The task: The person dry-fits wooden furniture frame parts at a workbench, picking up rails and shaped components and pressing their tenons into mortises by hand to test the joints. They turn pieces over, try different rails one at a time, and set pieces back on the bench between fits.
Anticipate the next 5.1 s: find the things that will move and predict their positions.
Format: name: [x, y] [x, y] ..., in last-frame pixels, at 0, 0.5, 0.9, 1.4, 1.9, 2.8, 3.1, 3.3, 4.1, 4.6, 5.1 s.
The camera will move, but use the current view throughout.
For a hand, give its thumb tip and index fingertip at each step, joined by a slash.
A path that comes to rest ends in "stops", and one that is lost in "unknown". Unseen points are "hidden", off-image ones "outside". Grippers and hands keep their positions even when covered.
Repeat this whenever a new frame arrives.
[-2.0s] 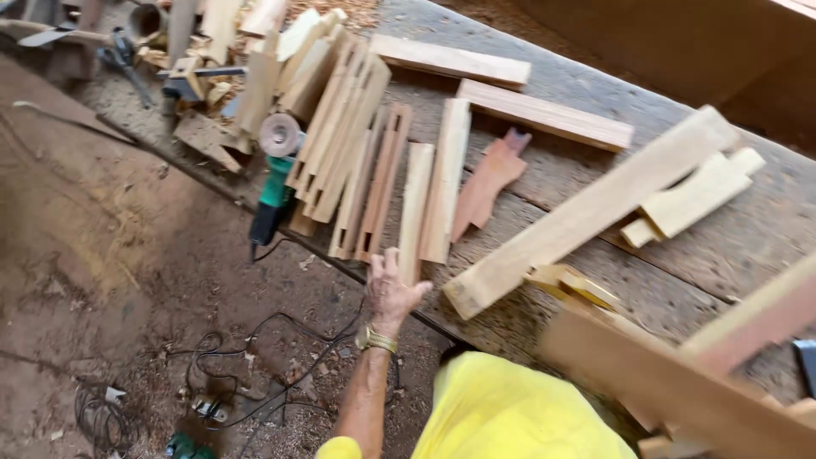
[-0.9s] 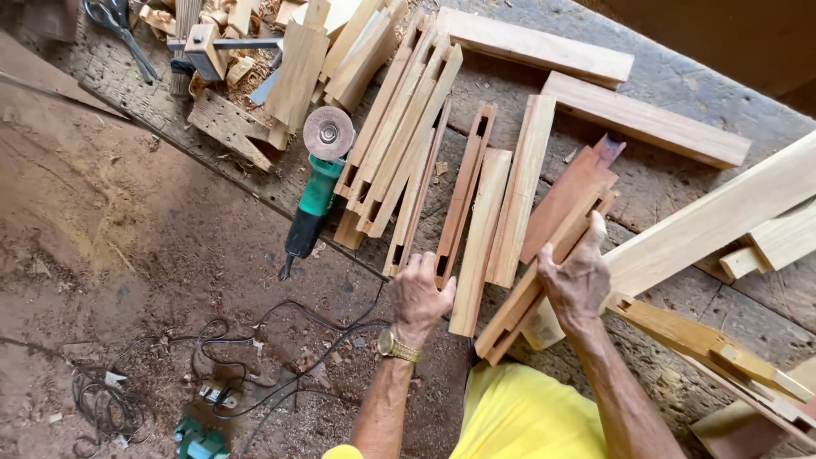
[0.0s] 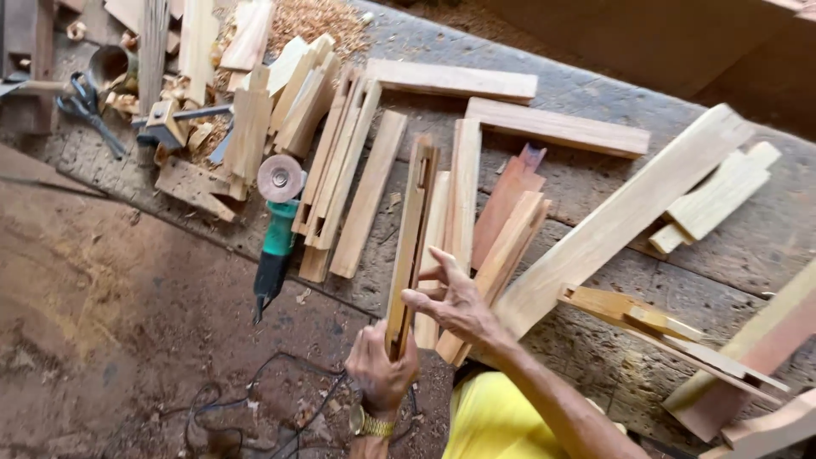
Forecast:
pale grooved wooden rail: [412, 242] [588, 298] outside outside outside outside outside outside outside outside [815, 417]
L-shaped wooden frame assembly: [650, 329] [650, 329] [650, 329] [650, 329] [650, 329] [679, 320] [672, 321] stops
left hand: [402, 326]/[388, 319] [509, 389]/[476, 373] outside/[722, 447] outside/[737, 436] [700, 372]/[642, 301] [730, 330]/[706, 301] [686, 325]/[676, 277] [668, 328]/[662, 285] [677, 327]/[664, 282] [663, 439]/[653, 399] outside/[685, 448]
right hand: [409, 297]/[431, 246] [563, 379]/[575, 307] outside outside outside outside outside outside outside outside [789, 448]/[790, 399]

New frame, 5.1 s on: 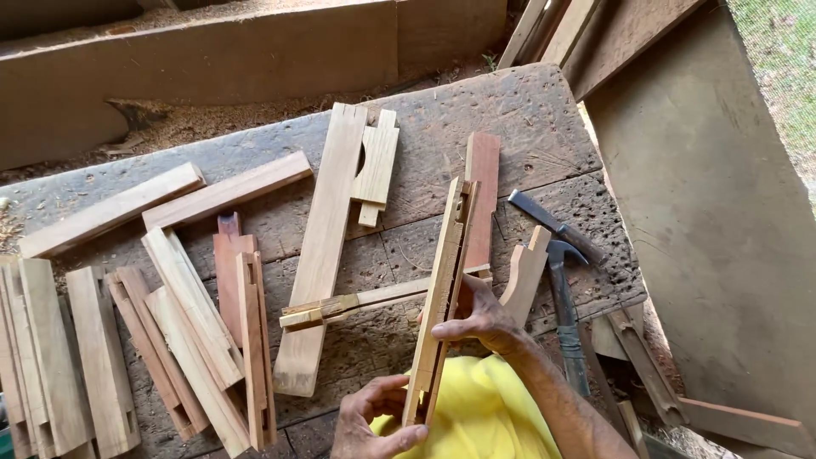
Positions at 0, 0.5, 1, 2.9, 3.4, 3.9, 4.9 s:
pale grooved wooden rail: [440, 303] [440, 314] [445, 318] [155, 338] stops
tan mortised wooden rail: [10, 363] [10, 363] [10, 363] [16, 341] [29, 340] [152, 281] [523, 203]
cream mortised wooden rail: [48, 357] [48, 357] [48, 357] [58, 330] [96, 322] stops
left hand: [425, 433]/[413, 381] [437, 454]/[419, 392] outside/[423, 404] [98, 404]/[36, 425] [84, 392]/[82, 401] [226, 399]/[185, 386] [364, 348]/[333, 332]

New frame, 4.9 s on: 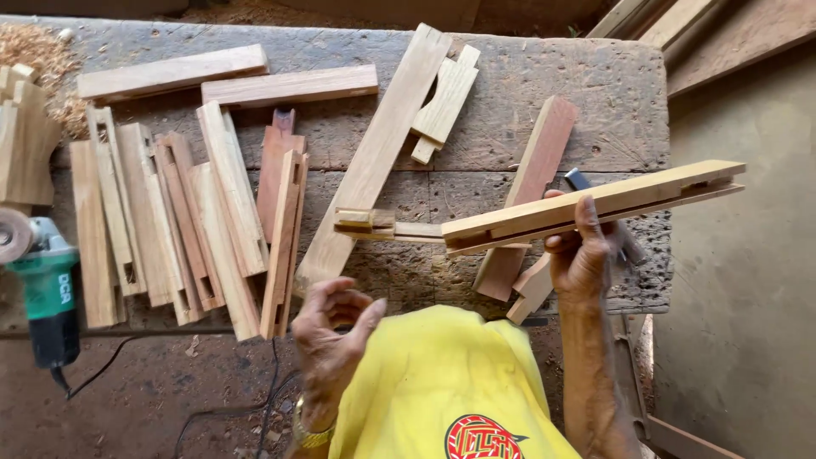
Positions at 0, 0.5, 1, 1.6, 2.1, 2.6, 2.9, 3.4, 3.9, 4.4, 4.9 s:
tan mortised wooden rail: [593, 207] [551, 210] [550, 212] [532, 214] [528, 215] [539, 212] [553, 210] [533, 204] [544, 214] [564, 286] [356, 368]
left hand: [380, 309]/[354, 284] [330, 294]/[300, 275] [348, 290]/[296, 249] [333, 251]/[307, 211] [333, 248]/[315, 211] [340, 245]/[319, 205] [361, 259]/[340, 207] [348, 258]/[331, 197] [301, 256]/[282, 221] [216, 299]/[206, 305] [245, 329]/[220, 333]
right hand: [589, 203]/[589, 198] [533, 213]/[539, 204] [527, 214]/[534, 204] [520, 212]/[526, 204] [520, 212]/[523, 203] [538, 200]/[543, 205] [578, 193]/[559, 195] [554, 195]/[545, 191] [569, 203]/[553, 203] [589, 295]/[574, 268] [331, 394]/[346, 347]

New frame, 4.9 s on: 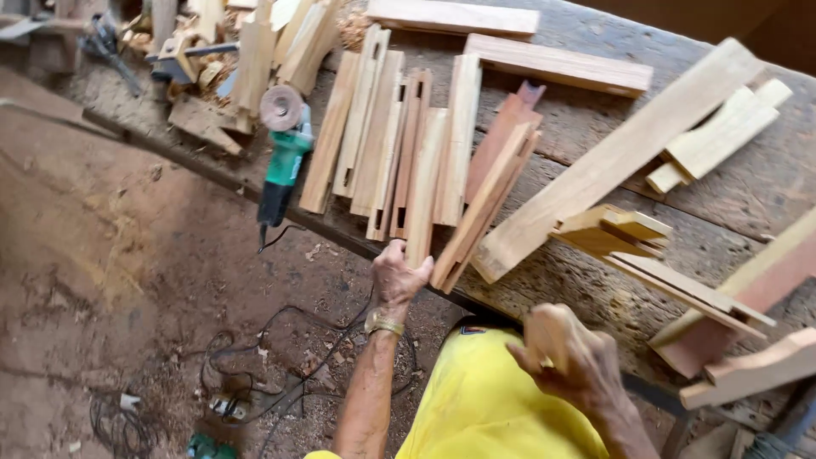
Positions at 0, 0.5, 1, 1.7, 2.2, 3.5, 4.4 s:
tan mortised wooden rail: [551, 338] [464, 214] [435, 205] [459, 209] stops
yellowish mortised wooden rail: [329, 133] [333, 140] [325, 147] [673, 221] outside [788, 375] [770, 370]
left hand: [426, 254]/[407, 247] [348, 227]/[321, 217] [323, 220]/[328, 221] [486, 355]/[480, 299] [631, 367]/[626, 336] [611, 426]/[618, 402] [584, 406]/[591, 376]
right hand: [512, 347]/[543, 314] [448, 188]/[479, 192] [427, 204]/[479, 161] [668, 233]/[680, 210] outside [787, 355]/[781, 332] [791, 366]/[785, 340]

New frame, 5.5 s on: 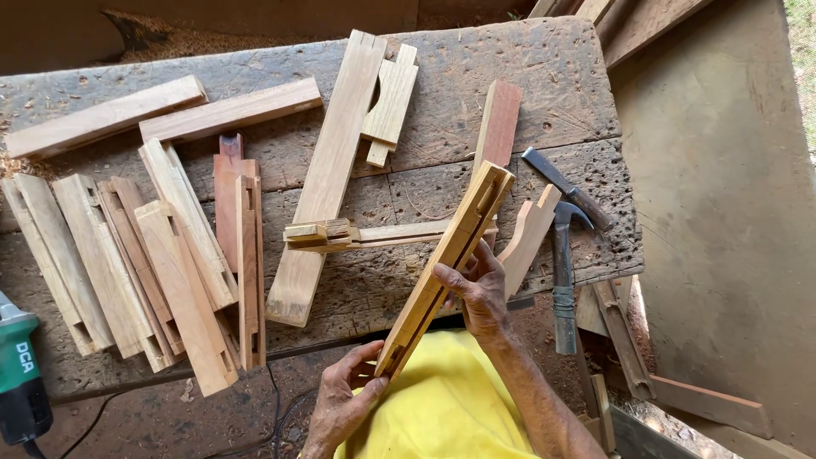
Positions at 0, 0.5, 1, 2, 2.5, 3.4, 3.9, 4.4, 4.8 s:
yellowish mortised wooden rail: [444, 270] [445, 272] [433, 266] [446, 233] [444, 205] [561, 231] [517, 240] [506, 260] [532, 284]
L-shaped wooden frame assembly: [360, 236] [360, 236] [360, 236] [360, 236] [360, 236] [360, 236] [360, 236] [352, 213] [365, 207]
left hand: [387, 386]/[380, 344] [409, 402]/[402, 358] [425, 403]/[411, 360] [448, 368]/[435, 336] [361, 311]/[316, 292] [330, 274]/[260, 218] [324, 259]/[282, 206] [321, 158]/[316, 148] [312, 119]/[322, 121]
right hand: [440, 275]/[453, 241] [446, 256]/[447, 240] [437, 238]/[433, 234] [451, 211]/[454, 188] [449, 216]/[447, 167] [594, 226]/[542, 234] [554, 248]/[509, 242] [509, 267]/[489, 260] [545, 263]/[503, 270]

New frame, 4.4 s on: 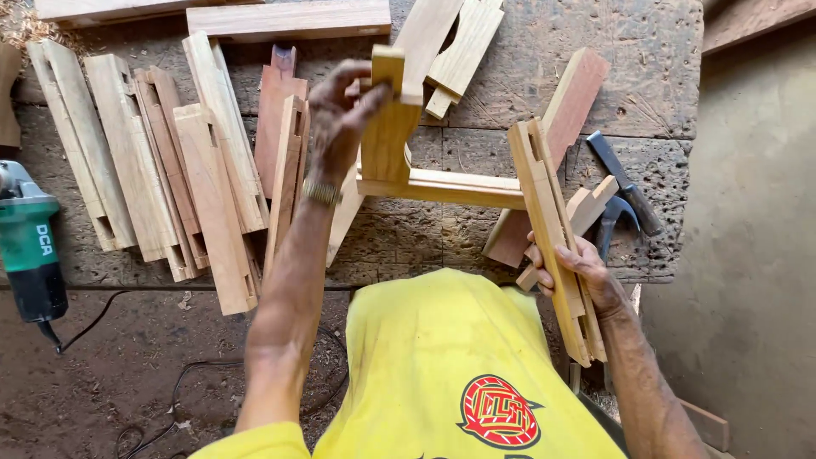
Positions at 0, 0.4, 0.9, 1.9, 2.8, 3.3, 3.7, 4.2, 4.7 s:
yellowish mortised wooden rail: [557, 242] [578, 271] [574, 252] [540, 252] [494, 136] [503, 105] [512, 144] [502, 187] [506, 237]
L-shaped wooden frame assembly: [408, 159] [413, 154] [414, 153] [401, 189] [399, 191] [394, 191] [395, 206] [409, 207] [405, 198]
left hand: [387, 89]/[383, 76] [377, 38]/[385, 43] [357, 28]/[393, 40] [373, 202]/[354, 172] [381, 135]/[350, 72] [381, 135]/[348, 57] [374, 174]/[352, 83] [372, 191]/[368, 158] [376, 221]/[364, 214]
right hand: [561, 250]/[537, 237] [600, 254]/[548, 250] [594, 234]/[551, 232] [540, 267]/[533, 231] [490, 130]/[471, 113] [486, 133]/[477, 77] [490, 160]/[469, 126] [490, 200]/[467, 177] [499, 240]/[471, 213]

